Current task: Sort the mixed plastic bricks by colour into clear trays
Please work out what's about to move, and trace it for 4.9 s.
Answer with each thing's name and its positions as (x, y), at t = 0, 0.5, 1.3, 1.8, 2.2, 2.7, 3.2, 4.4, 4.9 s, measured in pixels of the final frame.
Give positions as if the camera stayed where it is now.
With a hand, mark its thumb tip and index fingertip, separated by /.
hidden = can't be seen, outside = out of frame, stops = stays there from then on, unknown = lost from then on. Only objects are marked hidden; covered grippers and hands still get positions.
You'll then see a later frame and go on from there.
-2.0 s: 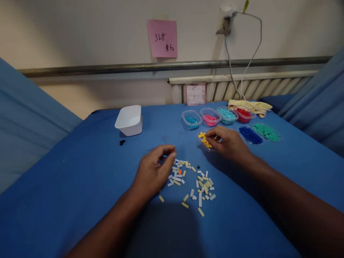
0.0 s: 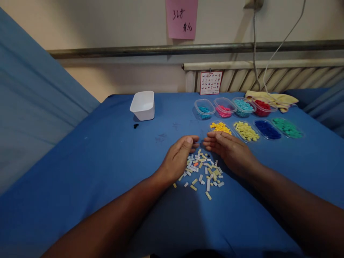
pile of white and pale yellow bricks: (202, 172) (199, 172) (205, 178) stops
small orange brick: (196, 164) (196, 164) (209, 166) (206, 162) stops
left hand: (190, 136)/(199, 138) (194, 137)/(204, 141) (183, 151)/(196, 146) (185, 122)/(199, 134) (191, 131)/(205, 140) (198, 138)/(199, 139) (206, 109)/(199, 100) (223, 104)/(225, 101) unknown
right hand: (213, 133)/(208, 136) (212, 131)/(200, 141) (222, 143)/(202, 149) (207, 135)/(191, 147) (213, 134)/(193, 146) (214, 135)/(200, 150) (213, 130)/(200, 147) (207, 141)/(202, 144) (227, 139)/(226, 140)

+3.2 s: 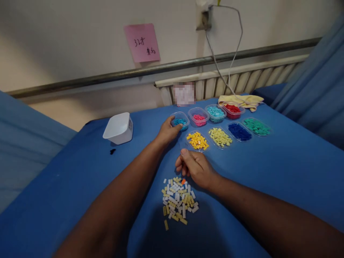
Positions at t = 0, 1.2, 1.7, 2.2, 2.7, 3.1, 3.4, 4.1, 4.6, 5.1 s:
pile of white and pale yellow bricks: (178, 200) (178, 200) (178, 200) (178, 200) (192, 198) (180, 199) stops
left hand: (183, 124)/(177, 116) (186, 125)/(189, 121) unknown
right hand: (182, 151)/(176, 168) (180, 161)/(178, 164) (206, 151)/(207, 152) (204, 150)/(205, 152) (190, 170)/(183, 165) (180, 174)/(175, 145) (186, 165)/(182, 141) (188, 167)/(180, 157) (187, 183)/(183, 183) (188, 183)/(183, 184)

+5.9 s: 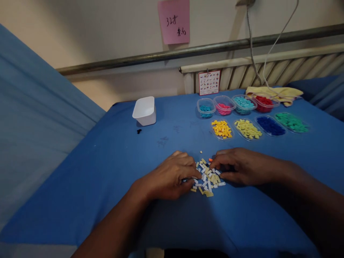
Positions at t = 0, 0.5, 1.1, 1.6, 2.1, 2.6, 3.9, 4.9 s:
small white brick: hidden hidden hidden (191, 161) (200, 148) (203, 153) stops
small white brick: hidden hidden hidden (224, 185) (206, 153) (206, 152) hidden (204, 153)
left hand: (193, 182)/(203, 182) (194, 185)/(204, 184) (191, 183)/(199, 184) (192, 163)/(192, 163) (203, 152)/(198, 149) (202, 155)/(206, 152) (202, 160)/(202, 159) (204, 158)/(204, 151)
right hand: (222, 176)/(211, 174) (224, 179)/(217, 176) (224, 178)/(221, 177) (226, 191)/(228, 197) (203, 150)/(202, 151) (202, 154)/(199, 147) (199, 157)/(203, 158) (202, 152)/(204, 159)

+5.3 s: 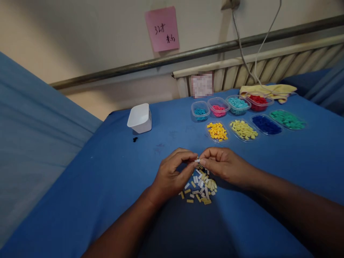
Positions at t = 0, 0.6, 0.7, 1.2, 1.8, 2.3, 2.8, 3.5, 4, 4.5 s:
left hand: (197, 165)/(198, 160) (197, 163)/(196, 158) (199, 164)/(198, 159) (196, 171)/(198, 168) (196, 180)/(200, 176) (192, 183)/(198, 178) (190, 175)/(193, 174) (199, 171)/(209, 168) (200, 177)/(214, 178) (189, 172)/(196, 167)
right hand: (196, 162)/(200, 166) (197, 157)/(199, 164) (197, 158)/(201, 164) (201, 153)/(210, 162) (207, 163)/(208, 165) (220, 175)/(208, 165) (224, 174)/(212, 162) (211, 162)/(206, 161) (208, 158)/(203, 159) (211, 170)/(205, 171)

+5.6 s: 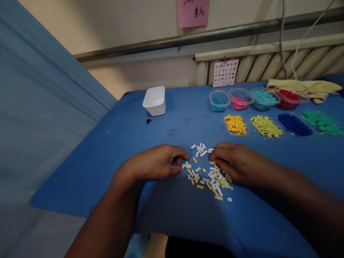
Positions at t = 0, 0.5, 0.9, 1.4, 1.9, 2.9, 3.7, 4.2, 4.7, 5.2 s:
left hand: (181, 167)/(191, 164) (184, 160)/(194, 159) (193, 165)/(200, 165) (190, 178)/(192, 181) (192, 150)/(193, 148) (185, 179)/(197, 179) (196, 175)/(199, 179) (195, 178)/(198, 185) (189, 177)/(192, 178) (193, 150)/(199, 149)
right hand: (216, 162)/(213, 166) (216, 175)/(211, 177) (214, 181)/(212, 182) (209, 180)/(209, 181) (211, 161)/(206, 160) (221, 177)/(219, 181) (219, 178)/(219, 183) unknown

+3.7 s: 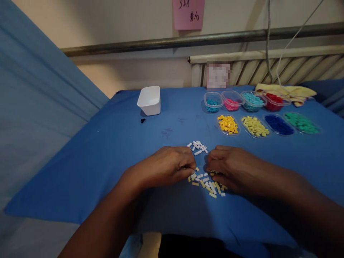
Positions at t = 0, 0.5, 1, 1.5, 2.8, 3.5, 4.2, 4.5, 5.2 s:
left hand: (192, 172)/(194, 176) (190, 176)/(193, 182) (185, 175)/(188, 176) (188, 149)/(194, 148) (193, 154)/(195, 156) (205, 179)/(207, 177) (193, 153)/(194, 148) (193, 150)/(194, 152) (193, 180)/(193, 187)

